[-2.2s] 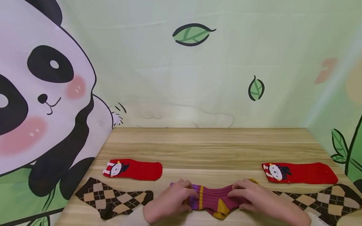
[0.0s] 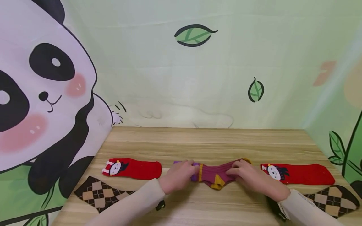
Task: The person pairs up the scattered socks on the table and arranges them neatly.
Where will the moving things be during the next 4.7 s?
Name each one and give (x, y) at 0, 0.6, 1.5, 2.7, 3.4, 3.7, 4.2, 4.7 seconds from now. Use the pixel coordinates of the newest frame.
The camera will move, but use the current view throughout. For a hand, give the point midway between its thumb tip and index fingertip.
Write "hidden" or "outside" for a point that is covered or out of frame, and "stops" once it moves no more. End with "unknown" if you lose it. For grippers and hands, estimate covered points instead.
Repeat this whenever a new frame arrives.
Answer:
purple and maroon socks with yellow stripes: (213, 173) (211, 164) (209, 150) (207, 142) (207, 142) (207, 142) (208, 140) (207, 138)
left hand: (190, 169) (190, 160) (185, 150) (186, 147) (187, 147) (187, 147) (187, 144) (186, 142)
right hand: (224, 170) (223, 161) (218, 151) (216, 146) unknown

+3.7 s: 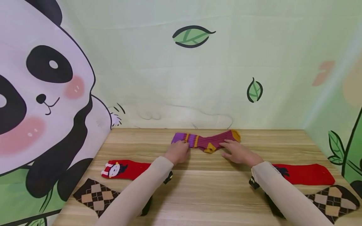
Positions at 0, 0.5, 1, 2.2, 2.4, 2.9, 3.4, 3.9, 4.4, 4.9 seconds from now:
left hand: (186, 148) (186, 145) (186, 143) (157, 139) (147, 143) (132, 151) (124, 158) (122, 163) unknown
right hand: (216, 146) (215, 144) (215, 143) (195, 142) (189, 143) (175, 146) (164, 151) (155, 156) (150, 163) (149, 168)

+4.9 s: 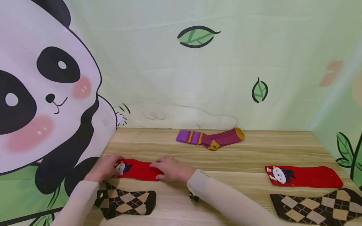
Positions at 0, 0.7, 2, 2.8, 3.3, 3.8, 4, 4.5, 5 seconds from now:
red sock with cartoon face: (136, 170) (135, 170) (135, 167) (137, 163) (141, 160) (146, 157) (148, 156) (157, 156) (170, 159)
left hand: (127, 162) (127, 162) (119, 159) (121, 154) (124, 151) (127, 149) (129, 148) (137, 148) (147, 150)
right hand: (153, 167) (153, 169) (153, 164) (157, 161) (161, 160) (166, 158) (169, 157) (178, 157) (189, 159)

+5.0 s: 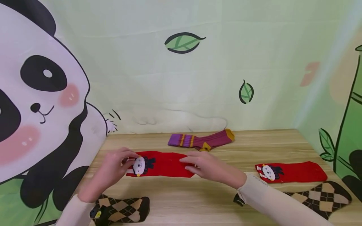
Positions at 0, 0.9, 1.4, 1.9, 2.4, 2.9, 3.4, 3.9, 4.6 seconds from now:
red sock with cartoon face: (162, 164) (185, 172) (195, 179) (202, 187) (206, 195) (211, 200) stops
left hand: (139, 156) (159, 165) (167, 173) (174, 180) (178, 187) (182, 192) stops
right hand: (181, 162) (203, 165) (211, 171) (218, 179) (222, 185) (226, 190) stops

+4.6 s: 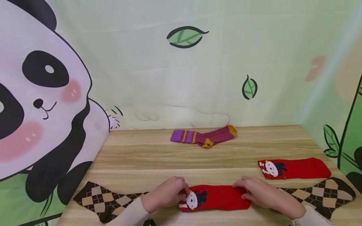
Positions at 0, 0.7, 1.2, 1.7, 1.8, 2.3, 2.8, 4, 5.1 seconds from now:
red sock with cartoon face: (215, 197) (222, 203) stops
left hand: (186, 190) (192, 185) (210, 173) (230, 160) (233, 157) (249, 151) (258, 152) (261, 162) (263, 163)
right hand: (230, 188) (232, 180) (240, 162) (257, 151) (261, 149) (272, 148) (281, 149) (291, 157) (293, 159)

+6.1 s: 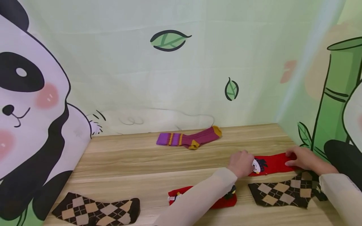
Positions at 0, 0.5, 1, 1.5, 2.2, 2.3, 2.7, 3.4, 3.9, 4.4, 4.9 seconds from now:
red sock with cartoon face: (275, 164) (276, 162) (276, 160) (276, 158) (275, 157) (275, 157) (274, 156) (273, 154) (271, 154) (268, 153) (265, 153)
left hand: (244, 162) (243, 159) (241, 158) (240, 156) (241, 154) (242, 154) (240, 152) (239, 152) (238, 151) (236, 151) (232, 151)
right hand: (277, 157) (281, 152) (283, 149) (284, 148) (283, 147) (283, 147) (282, 146) (282, 145) (278, 145) (276, 146) (274, 146)

